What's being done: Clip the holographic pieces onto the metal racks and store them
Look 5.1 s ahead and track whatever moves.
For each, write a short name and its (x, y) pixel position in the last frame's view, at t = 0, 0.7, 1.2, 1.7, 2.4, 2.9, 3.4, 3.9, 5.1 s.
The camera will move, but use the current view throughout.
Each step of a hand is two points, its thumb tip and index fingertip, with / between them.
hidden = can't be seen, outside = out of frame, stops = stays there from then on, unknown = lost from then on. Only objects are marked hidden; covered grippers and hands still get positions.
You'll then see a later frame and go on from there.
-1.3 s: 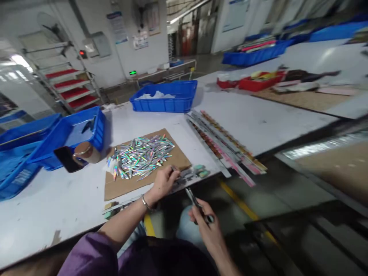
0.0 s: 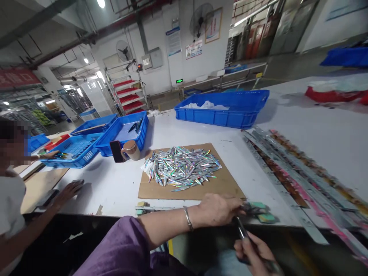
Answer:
metal socket wrench: (248, 242) (245, 229) (247, 236) (244, 264) (230, 229) (234, 232) (229, 227) (234, 230) (239, 231)
holographic fish-shaped piece: hidden hidden hidden hidden (216, 190) (224, 196) (224, 196) (225, 197) (223, 200)
left hand: (244, 213)/(242, 208) (243, 205)/(238, 207) (235, 211)/(238, 209) (185, 157)/(188, 158) (221, 194)/(218, 196) (226, 201)/(222, 204) (226, 200)/(223, 203) (226, 202)/(224, 204) (224, 206)/(224, 207)
right hand: (244, 237)/(240, 231) (250, 241)/(249, 226) (257, 230)/(239, 230) (250, 259)/(244, 259) (227, 230)/(227, 220) (232, 231)/(230, 223) (235, 226)/(224, 222) (243, 228)/(229, 222) (234, 230)/(230, 226)

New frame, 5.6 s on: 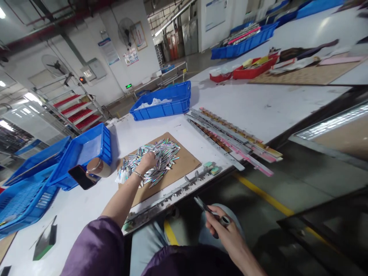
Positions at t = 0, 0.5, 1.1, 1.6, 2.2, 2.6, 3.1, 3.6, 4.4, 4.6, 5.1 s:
metal socket wrench: (209, 212) (208, 217) (193, 204) (190, 204) (197, 204) (194, 207) (197, 204) (197, 219) (184, 208) (182, 209) (185, 211)
holographic fish-shaped piece: hidden (142, 179) (171, 178) (175, 180) (180, 180) (179, 180) (181, 185) stops
holographic fish-shaped piece: hidden hidden hidden hidden hidden hidden hidden hidden (149, 179) (154, 182) (166, 183)
left hand: (154, 160)/(155, 160) (143, 181)/(144, 182) (173, 178)/(174, 179) (178, 182)/(179, 183) (182, 184)/(183, 185) (183, 185)/(183, 186) (184, 189)/(185, 188) (154, 158)/(154, 158) (153, 180)/(159, 175) (161, 184)/(163, 179) (169, 187)/(170, 187)
right hand: (205, 211)/(205, 209) (201, 217)/(202, 214) (197, 203)/(190, 202) (194, 202)/(188, 202) (197, 203)/(191, 199) (197, 199)/(188, 201) (195, 201)/(192, 200) (195, 216)/(194, 215) (182, 208)/(182, 206) (183, 213)/(180, 203) (185, 214)/(183, 205)

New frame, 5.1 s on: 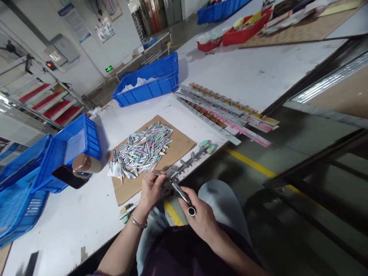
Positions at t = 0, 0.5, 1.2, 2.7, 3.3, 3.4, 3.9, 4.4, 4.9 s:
metal socket wrench: (183, 195) (183, 195) (183, 195) (184, 205) (177, 207) (177, 206) (176, 202) (173, 205) (177, 202)
holographic fish-shaped piece: (159, 172) (162, 173) (166, 176) stops
holographic fish-shaped piece: hidden hidden hidden hidden (150, 180) (152, 181) (158, 183) stops
left hand: (163, 175)/(165, 174) (166, 175)/(168, 176) (170, 179)/(171, 179) (129, 167)/(134, 167) (155, 182)/(156, 183) (157, 184)/(159, 184) (162, 187)/(163, 187) stops
right hand: (183, 198)/(180, 190) (181, 197)/(180, 190) (188, 199)/(181, 189) (185, 202)/(184, 203) (176, 206)/(177, 206) (176, 207)/(177, 206) (176, 208)/(174, 199) (174, 199)/(172, 200) (178, 196)/(173, 197)

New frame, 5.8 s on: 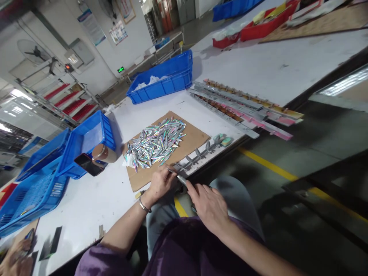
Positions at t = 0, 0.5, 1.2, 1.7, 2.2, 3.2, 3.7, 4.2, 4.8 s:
metal socket wrench: (184, 182) (189, 187) (192, 198) (181, 196) (179, 195) (183, 194) (182, 194) (182, 196) (175, 202)
holographic fish-shaped piece: hidden hidden hidden (149, 177) (152, 176) (158, 180) (155, 182) (155, 186) (155, 186)
left hand: (174, 173)/(175, 173) (174, 175)/(176, 174) (152, 156)/(152, 158) (160, 175)/(161, 173) (163, 177)/(164, 179) (168, 181)/(169, 180) (168, 181)/(169, 182) (145, 165)/(148, 166) (147, 175)/(145, 166)
right hand: (196, 191)/(187, 183) (189, 185)/(187, 186) (188, 198)/(188, 195) (181, 192)/(179, 195) (178, 195)/(175, 192) (181, 195)/(178, 190) (179, 196)/(178, 192) (179, 196)/(179, 193) (177, 197)/(178, 203)

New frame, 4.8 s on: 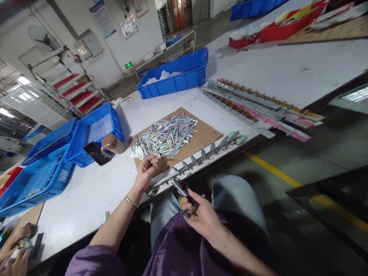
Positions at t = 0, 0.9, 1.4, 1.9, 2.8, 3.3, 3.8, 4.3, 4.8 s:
metal socket wrench: (184, 193) (180, 192) (177, 186) (182, 193) (177, 185) (181, 190) (186, 198) (172, 199) (171, 196)
holographic fish-shaped piece: (154, 160) (162, 170) (167, 173) stops
left hand: (158, 165)/(155, 157) (167, 173)/(167, 175) (173, 176)/(172, 177) (170, 175)/(170, 177) (170, 177)/(171, 177) (155, 168)/(160, 166) (152, 160)/(150, 156) (157, 180)/(157, 180) (160, 182)/(160, 183)
right hand: (186, 189)/(187, 195) (180, 196)/(179, 188) (185, 196)/(178, 187) (182, 189)/(179, 189) (188, 194)/(181, 186) (183, 194)/(182, 188) (181, 199)/(182, 196) (175, 197)/(171, 199) (171, 201)/(170, 195)

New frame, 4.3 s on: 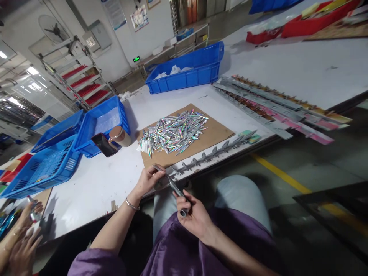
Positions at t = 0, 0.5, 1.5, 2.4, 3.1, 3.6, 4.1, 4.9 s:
holographic fish-shaped piece: (159, 168) (163, 172) (164, 174) (164, 173) (168, 172) stops
holographic fish-shaped piece: hidden hidden hidden hidden hidden (146, 153) (152, 176) (156, 175)
left hand: (164, 172)/(163, 174) (167, 175)/(167, 176) (168, 176)/(168, 177) (166, 178)/(167, 175) (155, 147)/(159, 149) (152, 156)/(153, 157) (159, 177)/(160, 178) (162, 178)/(162, 179)
right hand: (181, 191)/(177, 192) (176, 194)/(175, 189) (180, 186)/(174, 194) (179, 194)/(178, 189) (183, 191)/(180, 189) (180, 192)/(179, 195) (174, 195)/(175, 197) (173, 191)/(170, 195)

